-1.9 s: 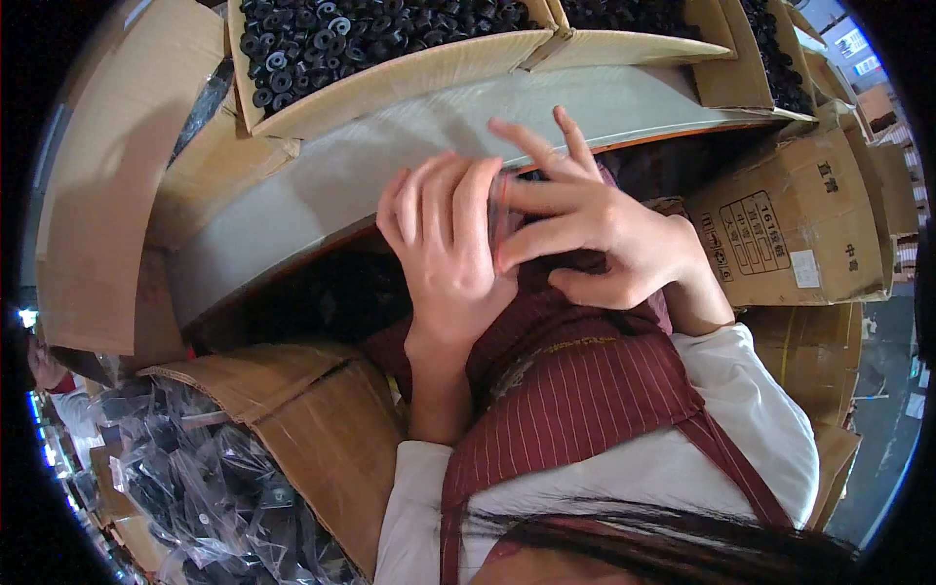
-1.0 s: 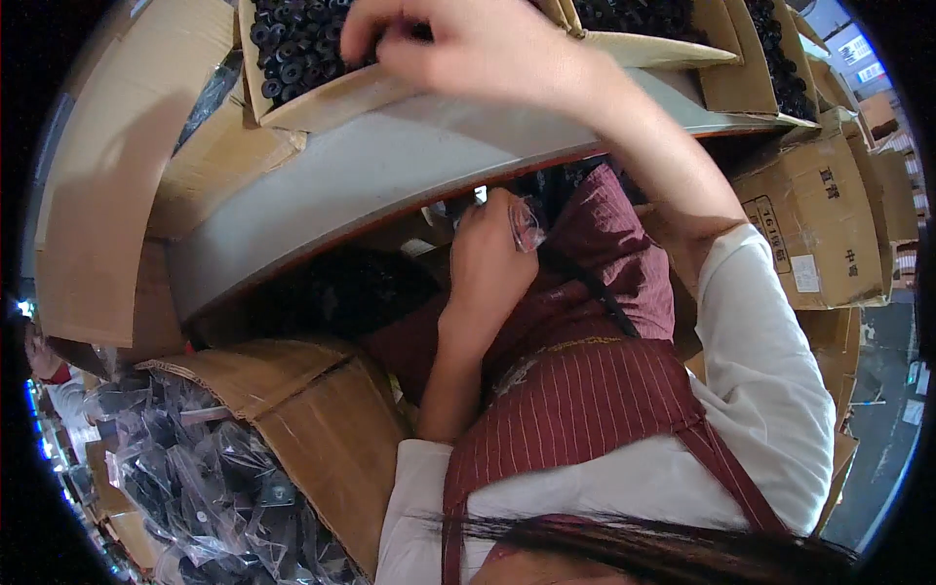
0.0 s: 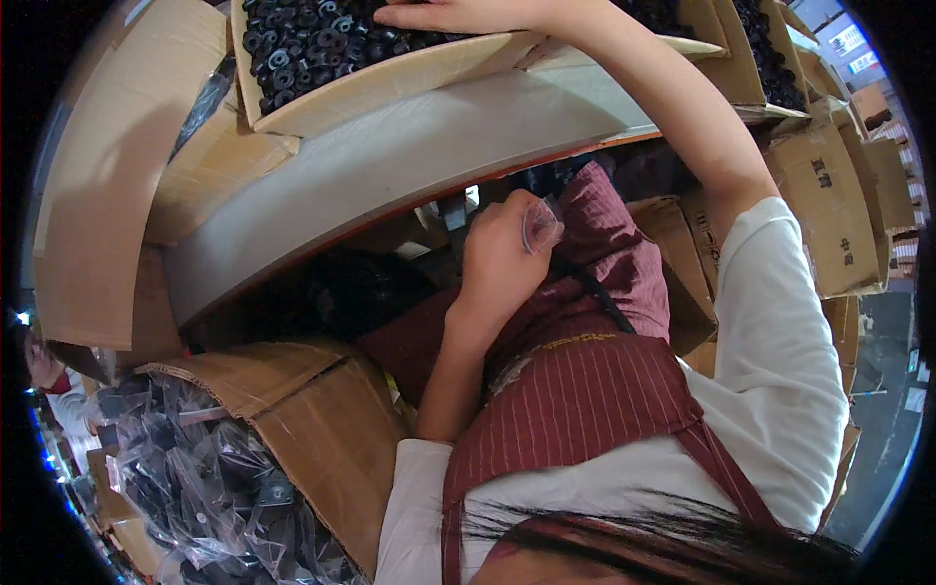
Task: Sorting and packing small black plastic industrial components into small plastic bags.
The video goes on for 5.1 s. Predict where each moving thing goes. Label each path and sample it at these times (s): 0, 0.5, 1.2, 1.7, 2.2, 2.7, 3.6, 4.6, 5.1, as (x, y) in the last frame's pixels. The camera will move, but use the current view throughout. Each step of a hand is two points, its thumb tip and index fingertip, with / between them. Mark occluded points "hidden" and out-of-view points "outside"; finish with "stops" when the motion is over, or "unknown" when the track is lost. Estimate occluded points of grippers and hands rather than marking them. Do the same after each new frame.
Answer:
small clear zip bag: (541, 225) (527, 217) (508, 213) (527, 215) (522, 203) (509, 208) (539, 192) (541, 188) (529, 190)
handful of round black plastic caps: hidden hidden hidden hidden hidden (531, 103) (530, 106) (512, 98) (516, 99)
left hand: (551, 226)/(535, 213) (548, 214)/(530, 203) (536, 203)/(519, 190) (551, 212)/(536, 200) (552, 206)/(541, 191) (540, 205)/(526, 190) (562, 197)/(554, 181) (572, 188)/(562, 164) (561, 192)/(552, 174)
right hand: (394, 13)/(424, 6) (384, 4)/outside outside (483, 154)/(506, 140) (488, 121)/(501, 103) (572, 73)/(562, 66) (558, 123)/(535, 96) (580, 170)/(548, 166) (528, 117)/(516, 99)

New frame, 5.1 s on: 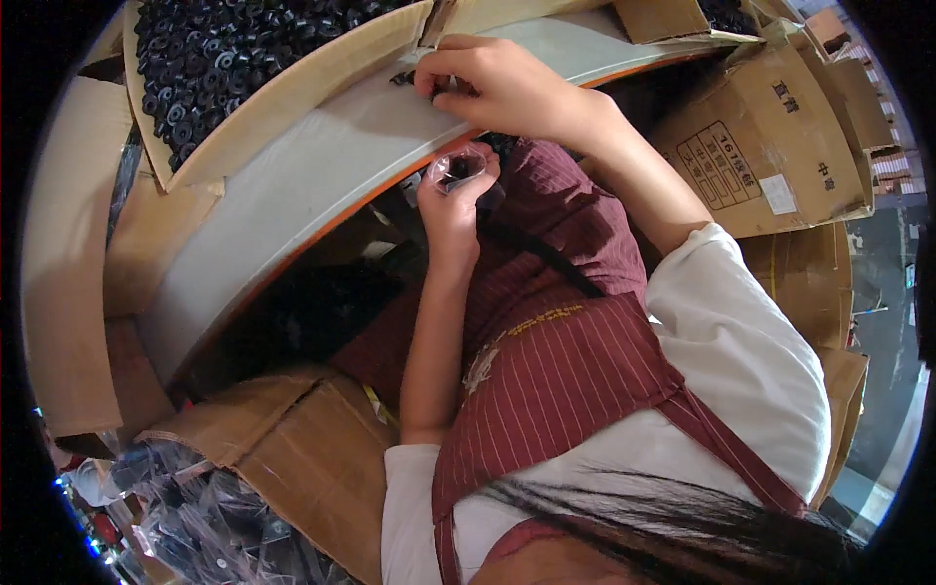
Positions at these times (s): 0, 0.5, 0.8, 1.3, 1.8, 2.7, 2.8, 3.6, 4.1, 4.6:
small clear zip bag: (462, 171) (457, 172) (457, 177) (458, 176) (455, 178) (457, 179) (458, 180) (471, 185) (472, 181) (481, 184)
handful of round black plastic caps: (420, 82) (406, 77) (402, 89) (397, 107) (371, 103) hidden hidden hidden hidden hidden
left hand: (496, 165)/(483, 149) (494, 171)/(479, 153) (488, 173)/(479, 155) (492, 172)/(480, 159) (489, 172)/(477, 158) (492, 171)/(478, 156) (491, 173)/(478, 157) (498, 174)/(486, 163) (501, 178)/(488, 159) (507, 176)/(497, 162)
right hand: (441, 96)/(424, 80) (474, 120)/(451, 118) (417, 118)/(361, 99) (420, 103)/(383, 103) (392, 105)/(360, 102) (437, 122)/(396, 125) (427, 106)/(384, 113) outside/(178, 12) outside outside

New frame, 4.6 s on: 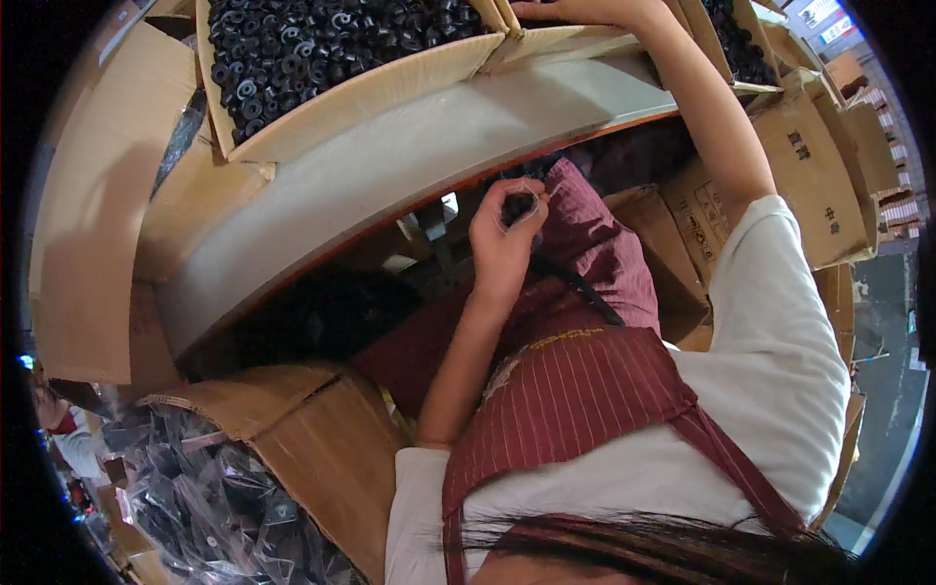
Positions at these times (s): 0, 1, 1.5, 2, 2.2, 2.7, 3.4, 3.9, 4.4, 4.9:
small clear zip bag: (519, 209) (521, 211) (520, 211) (523, 212) (523, 211) (528, 215) (529, 208) (518, 191) stops
handful of black U-shaped plastic clips: hidden hidden hidden hidden hidden (598, 38) (460, 131) (471, 118) stops
left hand: (543, 204)/(536, 190) (546, 208)/(538, 191) (544, 208)/(538, 193) (545, 212)/(539, 195) (546, 210)/(541, 194) (551, 215)/(547, 200) (555, 207)/(549, 191) (546, 189)/(539, 169) stops
right hand: (522, 18)/outside outside outside outside outside outside (454, 137)/(450, 121) (502, 107)/(486, 90) (513, 125)/(499, 82) (547, 122)/(536, 84)

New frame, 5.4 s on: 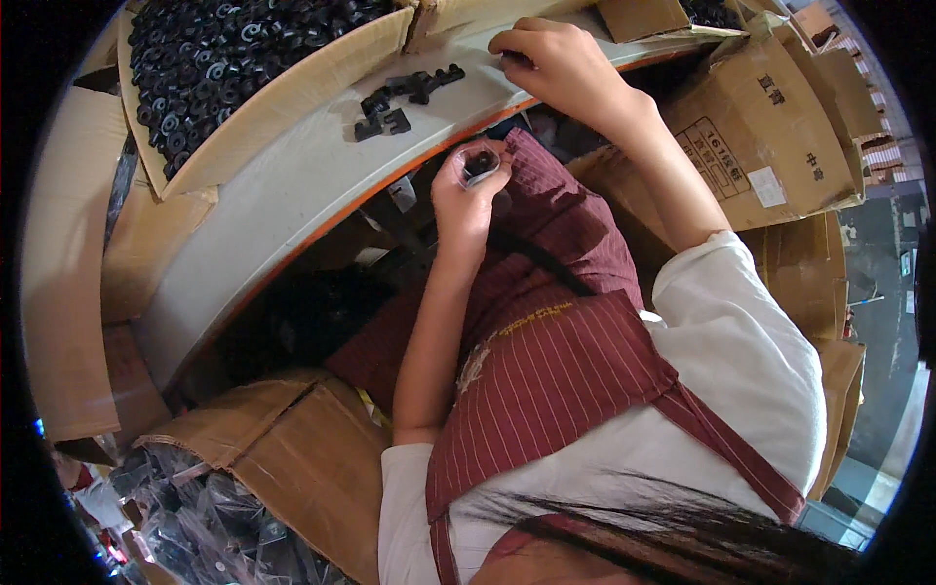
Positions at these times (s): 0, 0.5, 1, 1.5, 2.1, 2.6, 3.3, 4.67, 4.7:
small clear zip bag: (480, 165) (474, 183) (466, 174) (466, 174) (473, 181) (459, 177) (458, 186) (456, 208) (455, 208)
handful of black U-shaped plastic clips: (404, 99) (404, 99) (400, 103) (390, 109) (390, 109) (390, 109) (371, 110) (382, 100) (382, 100)
left hand: (508, 166)/(499, 148) (515, 179)/(492, 141) (505, 174)/(486, 151) (504, 173)/(486, 151) (509, 178)/(475, 141) (493, 176)/(469, 152) (491, 172)/(467, 151) (500, 190)/(472, 152) (498, 191)/(470, 153)
right hand: (507, 62)/(499, 47) (489, 170)/(471, 160) (427, 94)/(430, 58) (477, 91)/(474, 71) (483, 169)/(453, 158) (432, 99)/(436, 79) (397, 127)/(383, 105) (471, 200)/(455, 191) (473, 202)/(457, 194)

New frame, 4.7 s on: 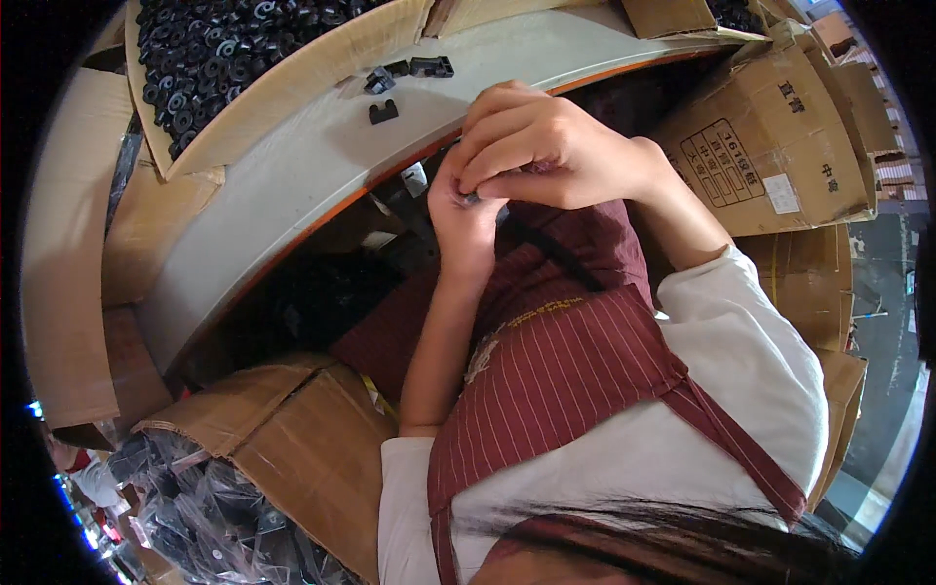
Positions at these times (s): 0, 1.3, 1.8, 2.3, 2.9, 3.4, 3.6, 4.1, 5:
small clear zip bag: (469, 195) (487, 179) (486, 179) (485, 179) (498, 193) (486, 207) (482, 205) (491, 203) (454, 164)
black plastic knob piece: hidden hidden hidden hidden (505, 164) (505, 185) (498, 164) hidden hidden
left hand: (515, 180)/(488, 139) (519, 176)/(501, 149) (517, 178)/(497, 149) (516, 176)/(497, 148) (530, 189)/(504, 151) (533, 202)/(504, 156) (525, 198)/(490, 145) (524, 195)/(490, 146) (469, 167)/(437, 130)
right hand: (490, 189)/(474, 181) outside outside outside (529, 168)/(499, 156) (515, 206)/(478, 190) (510, 194)/(454, 162) (512, 199)/(489, 186) (487, 162)/(484, 135)

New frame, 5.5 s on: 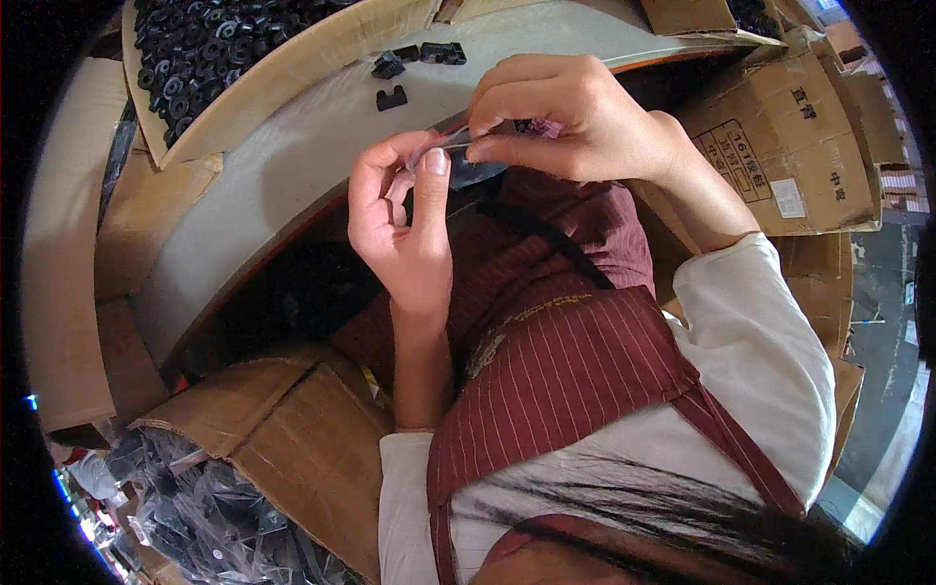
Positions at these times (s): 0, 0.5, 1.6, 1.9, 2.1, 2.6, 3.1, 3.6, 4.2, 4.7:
small clear zip bag: (459, 161) (471, 176) (459, 175) (470, 186) (472, 182) (443, 173) (438, 171) (494, 136) (515, 167) (543, 156)
left hand: (439, 155)/(421, 138) (456, 160)/(445, 156) (422, 171)/(415, 168) (436, 170)/(431, 170) (436, 178)/(431, 175) (381, 182)/(372, 175) (366, 172)/(377, 157) (440, 157)/(429, 130) (507, 176)/(475, 137) (511, 178)/(494, 133)
right hand: (487, 157)/(487, 131) (481, 163)/(480, 145) (475, 156)/(468, 131) (467, 169)/(455, 147) (469, 180)/(457, 156) (515, 145)/(511, 134) (482, 174)/(463, 140) (496, 114)/(480, 120) (598, 91)/(538, 123) (597, 216)/(564, 148)

